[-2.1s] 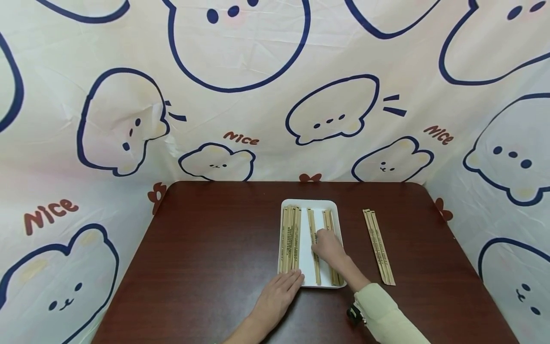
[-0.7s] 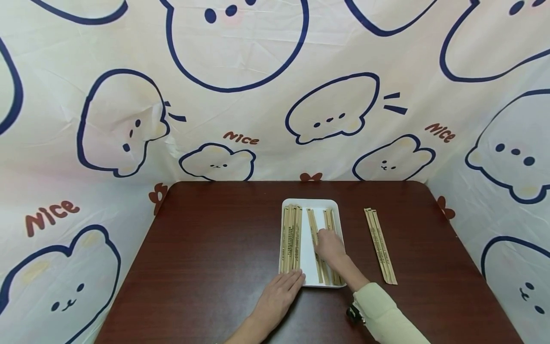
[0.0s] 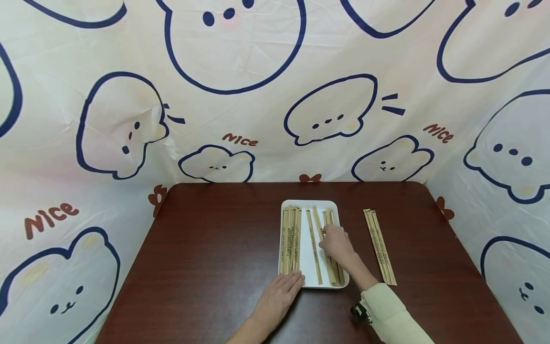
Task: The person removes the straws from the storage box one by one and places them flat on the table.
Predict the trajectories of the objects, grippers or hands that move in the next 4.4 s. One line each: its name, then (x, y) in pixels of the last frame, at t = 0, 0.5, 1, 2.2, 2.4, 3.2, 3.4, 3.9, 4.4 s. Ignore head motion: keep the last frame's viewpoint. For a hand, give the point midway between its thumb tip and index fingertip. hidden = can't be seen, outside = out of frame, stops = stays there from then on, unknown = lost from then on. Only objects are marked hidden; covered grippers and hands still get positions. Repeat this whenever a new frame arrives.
paper-wrapped straw: (324, 244) (339, 235) (361, 235) (385, 246) (384, 246) (385, 248) (385, 248) (385, 247) hidden
right hand: (319, 242) (335, 234) (357, 234) (381, 244) (382, 243) (383, 246) (383, 245) (374, 233) (352, 226)

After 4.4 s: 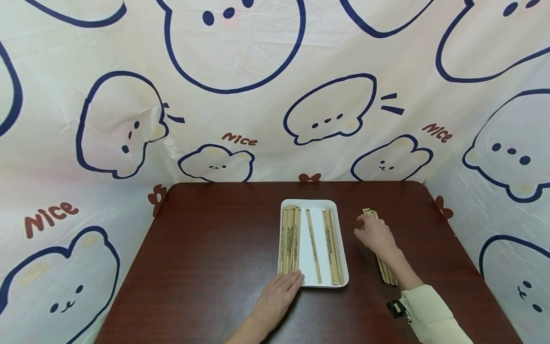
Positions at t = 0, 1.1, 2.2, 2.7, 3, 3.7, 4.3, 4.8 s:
paper-wrapped straw: (314, 246) (314, 246) (314, 244) (320, 239) (328, 233) (351, 230) (371, 236) (374, 240)
right hand: (351, 226) (313, 241) (310, 248) (315, 243) (324, 238) (347, 229) (366, 235) (370, 237)

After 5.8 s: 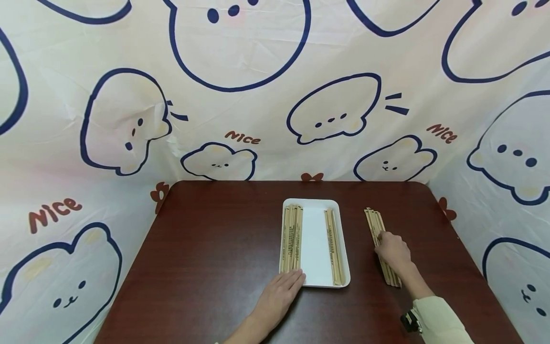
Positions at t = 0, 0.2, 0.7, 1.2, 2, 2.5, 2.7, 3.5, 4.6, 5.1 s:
paper-wrapped straw: hidden hidden hidden hidden (334, 247) (334, 246) (333, 246) (330, 245) (341, 241) (361, 238)
right hand: (373, 245) (373, 244) (348, 233) (332, 240) (327, 240) (325, 241) (325, 241) (324, 243) (337, 237) (355, 237)

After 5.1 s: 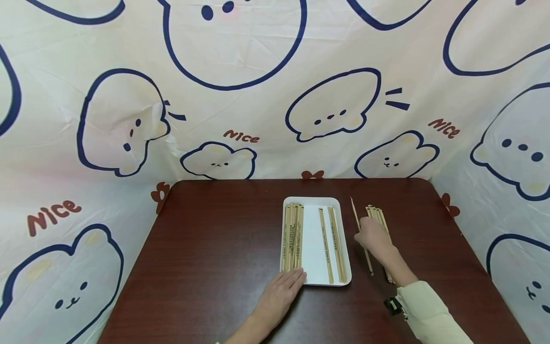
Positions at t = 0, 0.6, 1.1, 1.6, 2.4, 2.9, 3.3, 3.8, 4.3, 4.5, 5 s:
paper-wrapped straw: (362, 236) (377, 240) (384, 244) (389, 245) stops
right hand: (356, 236) (372, 239) (374, 242) (375, 244) (371, 239) (348, 226) (328, 227) (321, 236) (321, 245) stops

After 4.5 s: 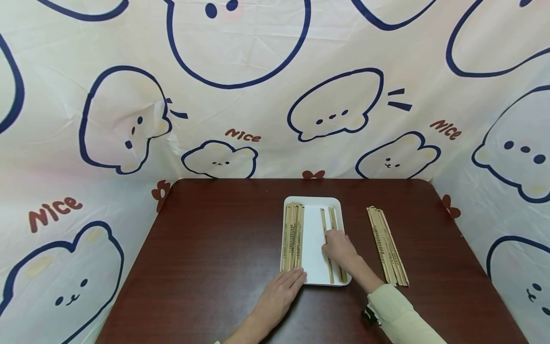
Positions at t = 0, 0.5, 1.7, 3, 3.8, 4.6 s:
paper-wrapped straw: (327, 246) (328, 245) (348, 235) (378, 243) stops
right hand: (322, 245) (323, 245) (341, 230) (369, 237) (372, 243) (358, 235)

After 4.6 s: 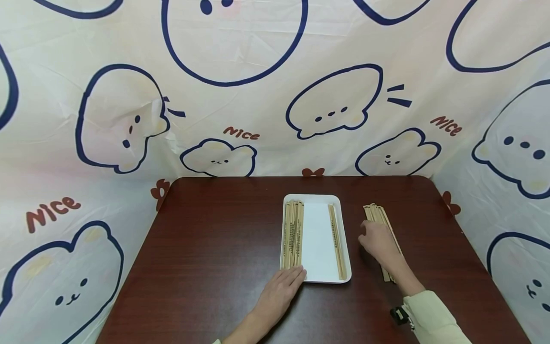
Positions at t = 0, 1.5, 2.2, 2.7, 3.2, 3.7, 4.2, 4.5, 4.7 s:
paper-wrapped straw: (339, 242) (338, 242) (337, 242) (336, 243) (335, 243) (338, 240) (345, 237) (352, 235) (356, 233)
right hand: (358, 232) (328, 239) (326, 237) (325, 236) (324, 235) (327, 233) (336, 232) (345, 230) (349, 230)

